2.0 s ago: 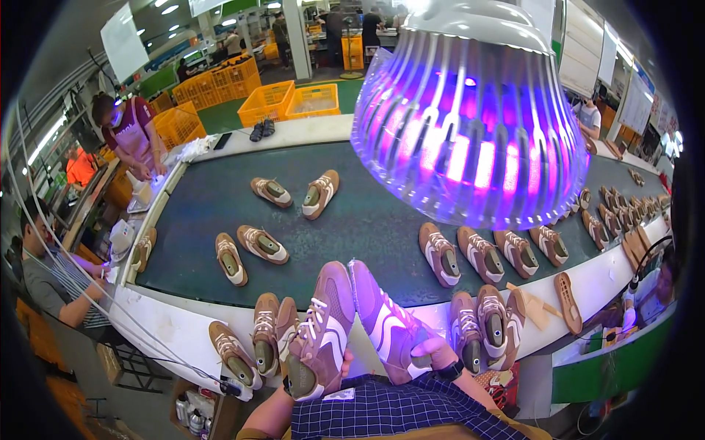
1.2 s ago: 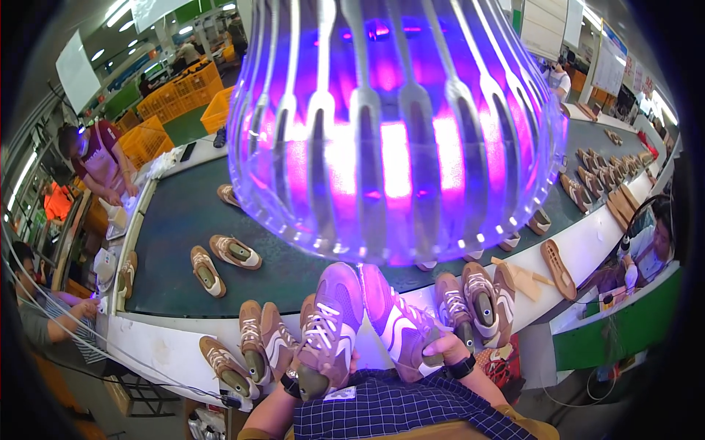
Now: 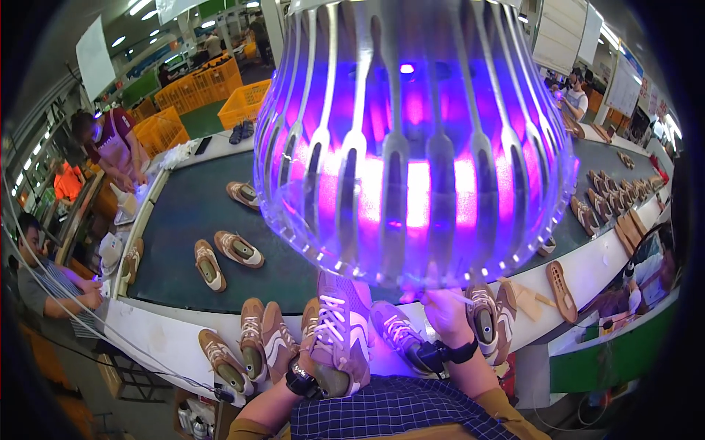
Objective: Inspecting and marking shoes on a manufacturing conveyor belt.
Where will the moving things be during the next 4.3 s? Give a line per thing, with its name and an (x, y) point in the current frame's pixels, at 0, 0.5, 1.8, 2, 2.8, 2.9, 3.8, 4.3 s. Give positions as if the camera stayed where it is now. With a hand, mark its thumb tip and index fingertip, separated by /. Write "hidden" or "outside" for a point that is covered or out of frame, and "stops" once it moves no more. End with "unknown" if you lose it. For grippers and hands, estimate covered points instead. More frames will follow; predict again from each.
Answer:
brown sneaker with white stripes: (342, 333) (355, 347) (339, 338) (333, 329) (338, 316) (336, 319) (351, 375) (357, 383)
left hand: (316, 329)/(336, 326) (312, 333)/(334, 335) (314, 366)/(362, 316) (305, 362)/(349, 302) (318, 330)/(324, 288) (314, 331)/(326, 283) (349, 406)/(384, 343) (347, 419)/(393, 367)
right hand: (429, 281)/(419, 274) (415, 260)/(404, 262) (382, 275)/(368, 270) (368, 344)/(349, 325) (364, 364)/(377, 318) (365, 366)/(376, 318) unknown

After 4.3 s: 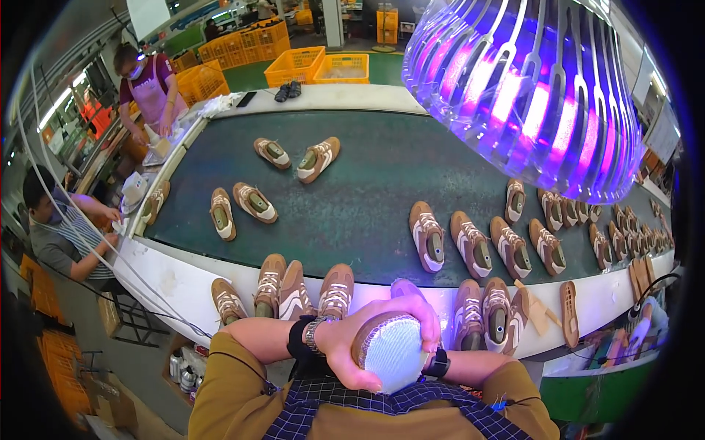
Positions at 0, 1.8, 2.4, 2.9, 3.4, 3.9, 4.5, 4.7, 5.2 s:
brown sneaker with white stripes: (391, 350) (391, 283) (370, 287) (373, 312) (380, 316) (386, 316) stops
thin white marking pen: hidden hidden (405, 297) (430, 252) (427, 251) (424, 250) (441, 250) (443, 250) (435, 251)
left hand: (374, 388)/(429, 338) (391, 297)/(373, 250) (349, 307)/(364, 271) (331, 333)/(366, 301) (343, 351)/(365, 298) (353, 365)/(371, 295) stops

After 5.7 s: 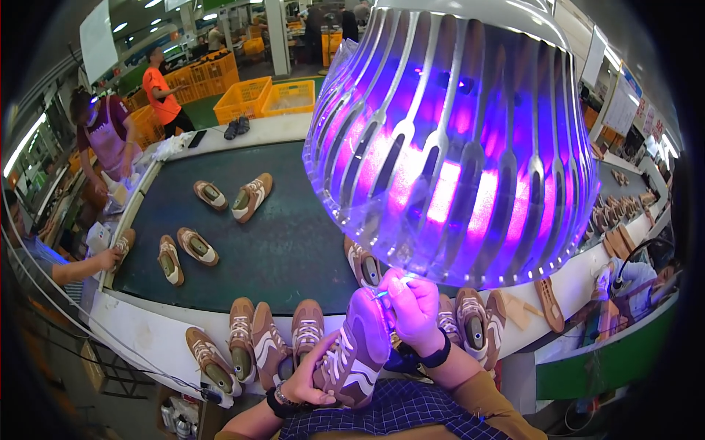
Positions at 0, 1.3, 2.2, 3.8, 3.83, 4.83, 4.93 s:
thin white marking pen: (397, 284) (410, 293) (403, 304) (412, 306) (412, 307) (403, 327) (403, 319)
right hand: (394, 282)/(380, 293) (389, 299)/(383, 302) (390, 308)/(383, 312) (394, 313)/(390, 316) unknown

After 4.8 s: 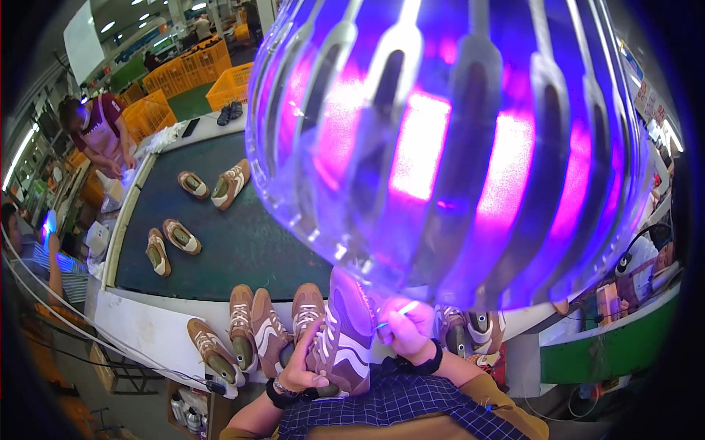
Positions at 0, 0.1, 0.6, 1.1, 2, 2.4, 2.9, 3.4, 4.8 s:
brown sneaker with white stripes: (346, 333) (348, 335) (345, 331) (331, 328) (313, 320) (326, 323) (320, 308) (314, 306) (291, 311)
brown sneaker with white stripes: hidden hidden hidden (385, 315) (374, 302) (356, 297) (338, 291) (324, 297) (392, 295)
thin white marking pen: (401, 312) (401, 303) (408, 282) (438, 277) hidden hidden hidden hidden hidden
left hand: (326, 380)/(321, 318) (329, 382)/(325, 318) (332, 384)/(320, 317) (317, 371)/(309, 312) (300, 356)/(297, 308) (298, 326)/(300, 296) (292, 334)/(299, 310) (291, 333)/(307, 317) (276, 312)/(285, 301)
right hand: (389, 313)/(384, 319) (390, 303)/(383, 306) (381, 289)/(373, 289) (409, 278)/(399, 272) (398, 322)/(386, 294) (307, 310)/(269, 285) (251, 286)/(221, 265) (239, 271)/(217, 253) (404, 292)/(390, 282)

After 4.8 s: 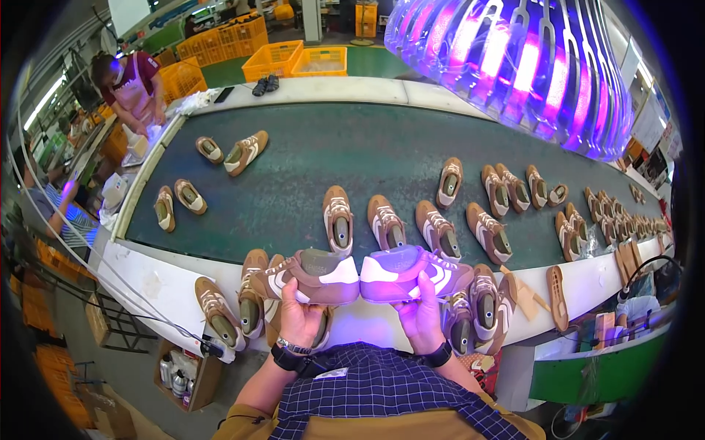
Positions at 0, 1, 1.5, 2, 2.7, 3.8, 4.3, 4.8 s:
brown sneaker with white stripes: (308, 279) (310, 280) (306, 279) (312, 278) (307, 280) (325, 292) (307, 304) (297, 299)
brown sneaker with white stripes: (412, 276) (414, 279) (419, 278) (414, 280) (418, 281) (419, 291) (430, 318) (421, 308)
left hand: (293, 277)/(304, 269) (295, 279)/(306, 269) (293, 281)/(304, 270) (298, 279)/(309, 269) (297, 282)/(305, 271) (309, 287)/(319, 277) (293, 298)/(309, 289) (280, 300)/(295, 291)
right hand: (424, 274)/(411, 264) (424, 276)/(411, 266) (427, 277)/(416, 266) (426, 274)/(411, 268) (426, 278)/(415, 269) (436, 281)/(422, 272) (449, 317)/(433, 318) (415, 297)/(417, 289)

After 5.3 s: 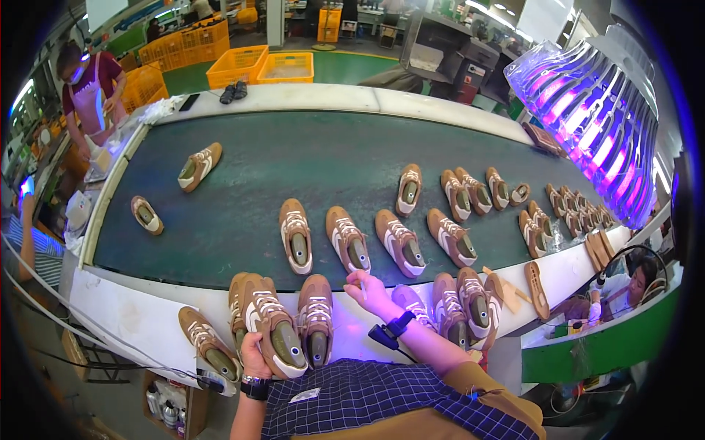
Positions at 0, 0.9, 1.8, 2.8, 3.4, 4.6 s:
brown sneaker with white stripes: (272, 327) (279, 329) (289, 332) hidden hidden (363, 313)
brown sneaker with white stripes: (409, 189) (409, 189) (416, 193) (420, 311) (428, 303) (409, 314)
left hand: (257, 333)/(269, 320) (267, 337)/(276, 329) (281, 347)/(282, 327) unknown
right hand: (347, 288)/(351, 279) (380, 245)/(387, 239) (414, 195)/(414, 197) (458, 346)/(437, 321) (473, 338)/(449, 307) (434, 316)/(411, 304)

